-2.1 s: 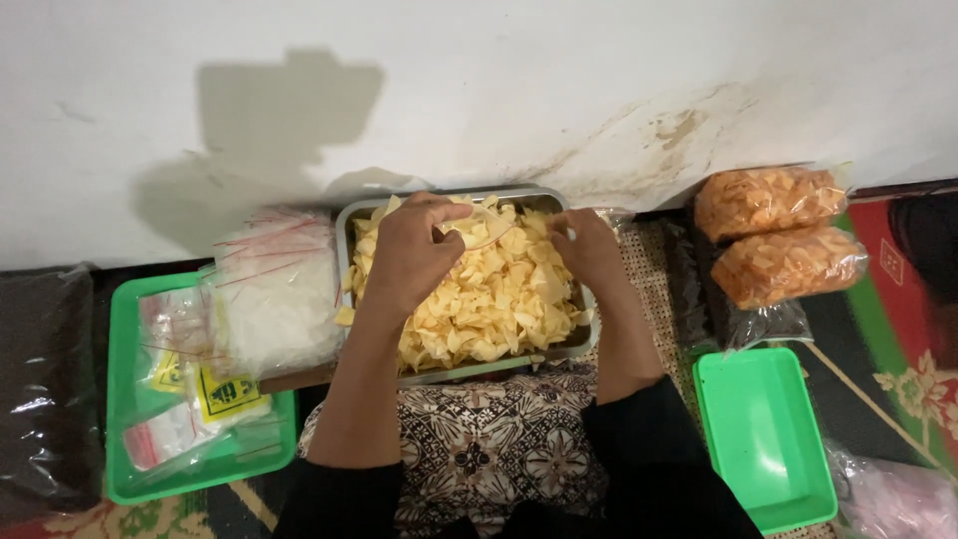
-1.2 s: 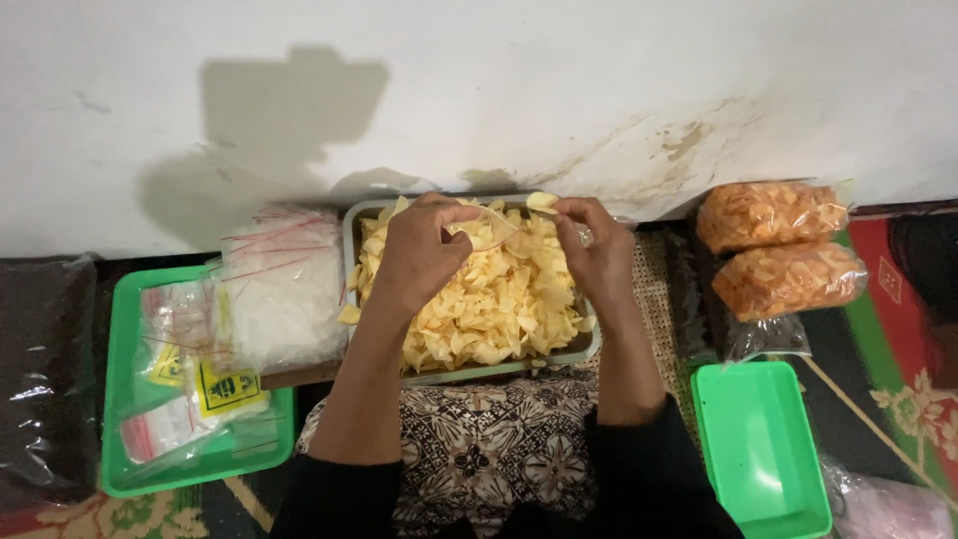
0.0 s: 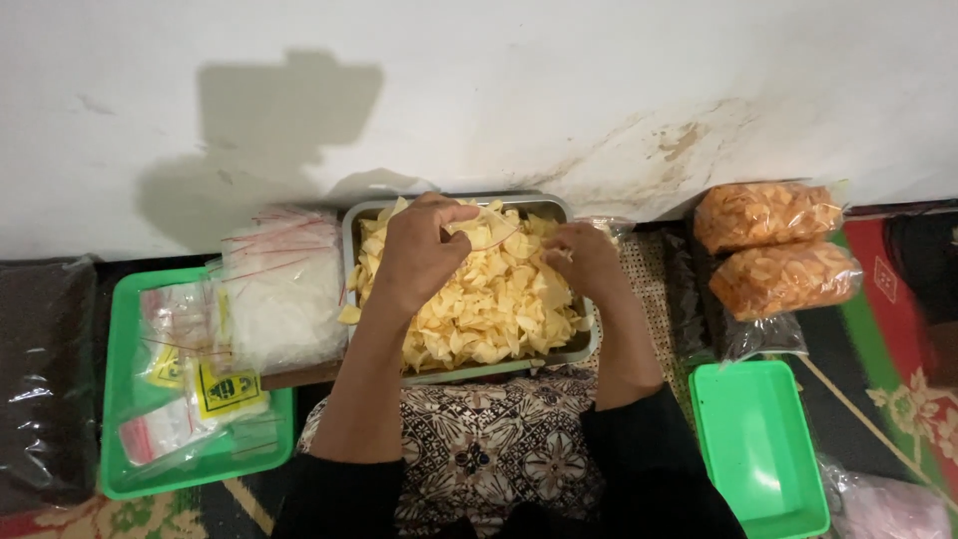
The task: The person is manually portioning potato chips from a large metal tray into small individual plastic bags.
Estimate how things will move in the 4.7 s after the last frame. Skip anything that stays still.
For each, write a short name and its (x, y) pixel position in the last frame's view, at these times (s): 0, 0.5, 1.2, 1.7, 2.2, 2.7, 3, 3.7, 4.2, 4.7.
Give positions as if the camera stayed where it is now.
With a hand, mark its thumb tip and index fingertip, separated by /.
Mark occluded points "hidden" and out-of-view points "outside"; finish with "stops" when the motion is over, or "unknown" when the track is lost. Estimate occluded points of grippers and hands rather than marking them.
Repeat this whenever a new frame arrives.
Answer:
right hand: (544, 256)/(546, 246) (559, 226)/(558, 220) (561, 217)/(553, 204) (522, 249)/(523, 236) (547, 224)/(553, 219) (519, 222)/(518, 216) (501, 229)/(493, 224) (524, 252)/(524, 245) (483, 282)/(481, 265) (539, 219)/(539, 219)

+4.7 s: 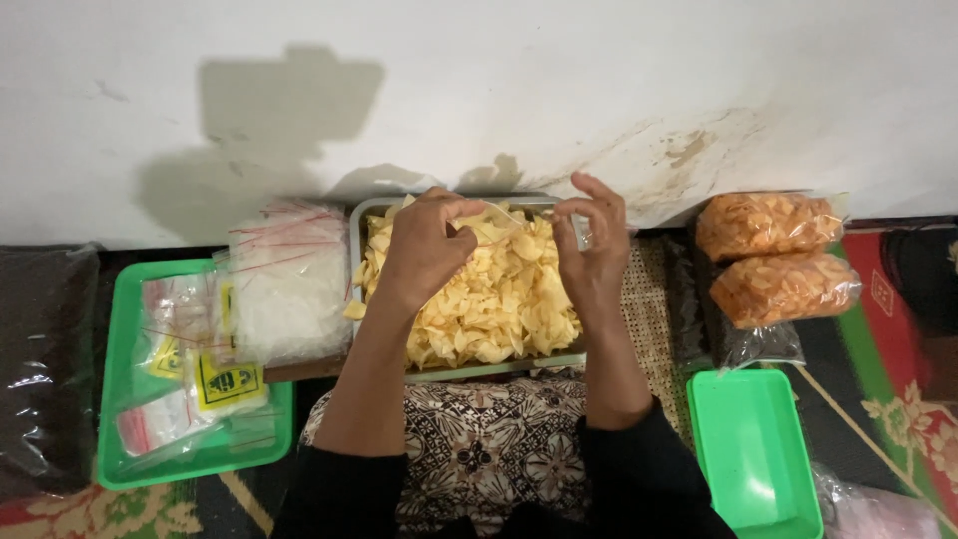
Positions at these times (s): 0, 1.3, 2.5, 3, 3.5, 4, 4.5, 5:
right hand: (546, 218)/(546, 218) (532, 255)/(538, 249) (501, 257)/(501, 251) (491, 266)/(493, 251) (471, 296)/(468, 278) (466, 304)/(461, 285) (471, 306)/(467, 282) (502, 282)/(501, 272)

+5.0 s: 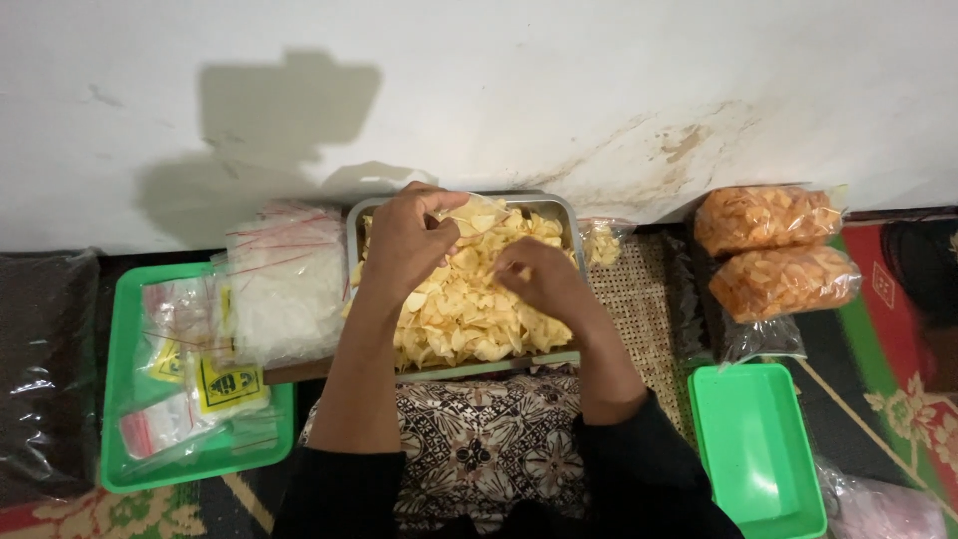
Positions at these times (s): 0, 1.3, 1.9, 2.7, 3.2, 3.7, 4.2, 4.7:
small clear zip bag of chips: (476, 219) (488, 229) (498, 228) (504, 230) stops
left hand: (446, 229)/(463, 200) (474, 235)/(476, 190) (475, 230)/(477, 206) (490, 241)/(488, 216) (492, 236)/(486, 228) stops
right hand: (499, 281)/(498, 272) (510, 236)/(513, 230) (526, 228)/(543, 193) (532, 229)/(536, 213) (532, 234)/(533, 217) (529, 232)/(529, 226) (528, 230)/(529, 226) (519, 237)/(522, 228)

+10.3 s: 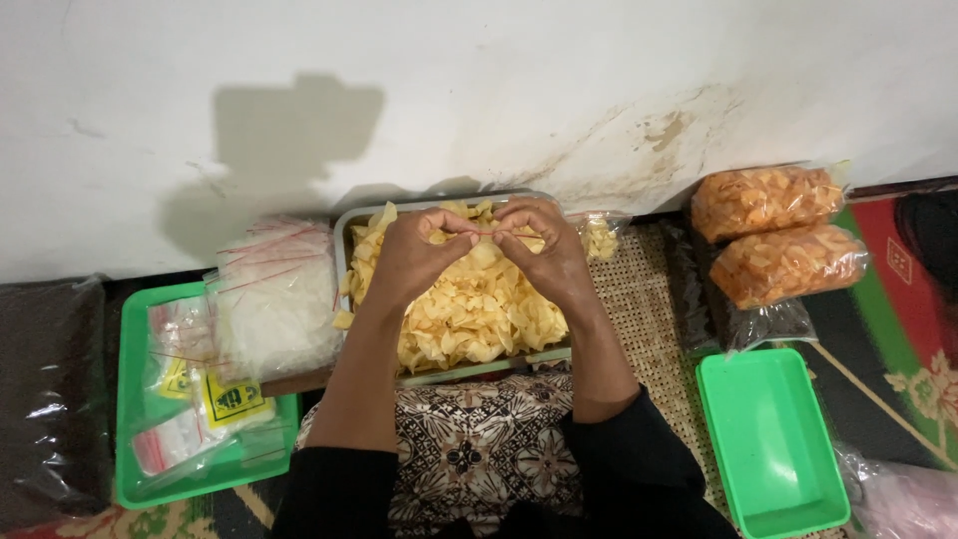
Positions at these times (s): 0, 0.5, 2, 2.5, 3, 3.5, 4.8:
small clear zip bag of chips: (486, 237) (485, 238) (475, 224) (471, 224) (485, 235) (632, 239) (622, 232)
left hand: (474, 244)/(476, 236) (469, 240)/(471, 228) (466, 255)/(454, 208) (467, 257)/(452, 207) (483, 264)/(472, 222) (411, 281)/(393, 221) (39, 389)/outside
right hand: (496, 241)/(498, 237) (499, 238)/(502, 236) (489, 272)/(494, 230) (483, 273)/(495, 235) (517, 236)/(526, 231) (668, 227)/(674, 225) (616, 252)/(636, 227)

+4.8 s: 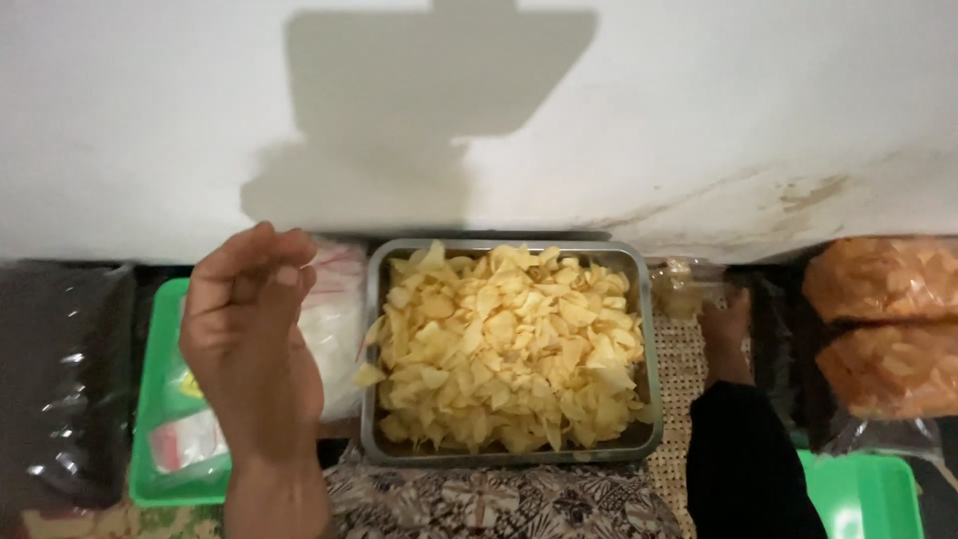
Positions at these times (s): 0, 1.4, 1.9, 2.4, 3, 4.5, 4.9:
empty clear zip bag with red strip: hidden (339, 251) (356, 245) (371, 204) (543, 215) (573, 249) (578, 250)
left hand: (295, 280)/(263, 245) (311, 300)/(321, 286) (319, 302)/(328, 285) (348, 298)/(342, 272) (526, 221)/(523, 212) (521, 259)/(514, 242) (515, 263)/(516, 242)
right hand: (702, 307)/(728, 288) (343, 254)/(342, 234) (366, 231)/(359, 221) (383, 207)/(382, 206) (607, 215)/(619, 180) (625, 246)/(642, 202) (639, 241)/(659, 199)

